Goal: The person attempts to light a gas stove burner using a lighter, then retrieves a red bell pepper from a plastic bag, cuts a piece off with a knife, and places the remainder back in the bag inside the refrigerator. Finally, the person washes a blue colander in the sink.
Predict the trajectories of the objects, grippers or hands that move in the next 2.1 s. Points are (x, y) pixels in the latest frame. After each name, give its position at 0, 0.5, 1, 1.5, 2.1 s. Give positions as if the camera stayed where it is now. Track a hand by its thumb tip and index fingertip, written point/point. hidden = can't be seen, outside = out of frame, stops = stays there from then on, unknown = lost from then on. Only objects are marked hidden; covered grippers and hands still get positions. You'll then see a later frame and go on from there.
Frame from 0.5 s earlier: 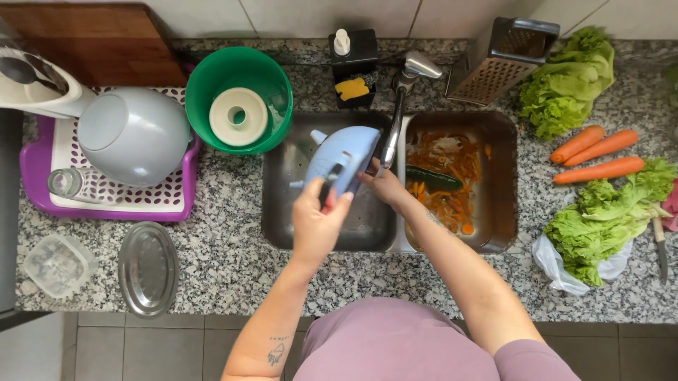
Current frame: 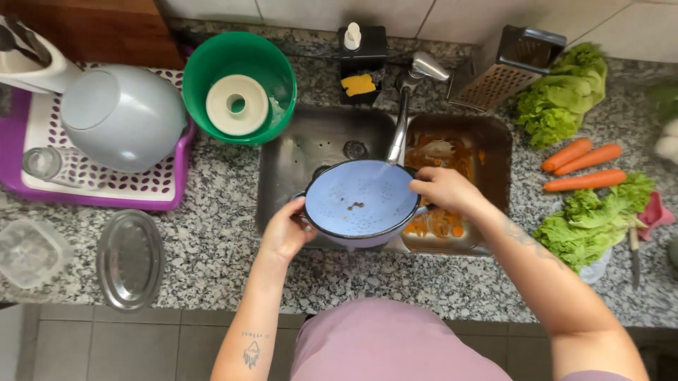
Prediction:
blue colander with black handles: (360, 201) (377, 188) (335, 179) (322, 174) (329, 178)
left hand: (305, 195)/(303, 203) (330, 190)/(327, 185) (296, 212)/(272, 205) (319, 221)/(308, 230) (300, 202)/(281, 205)
right hand: (401, 184)/(411, 184) (416, 184)/(431, 167) (380, 172)/(381, 147) (407, 148)/(407, 138) (428, 129)/(428, 121)

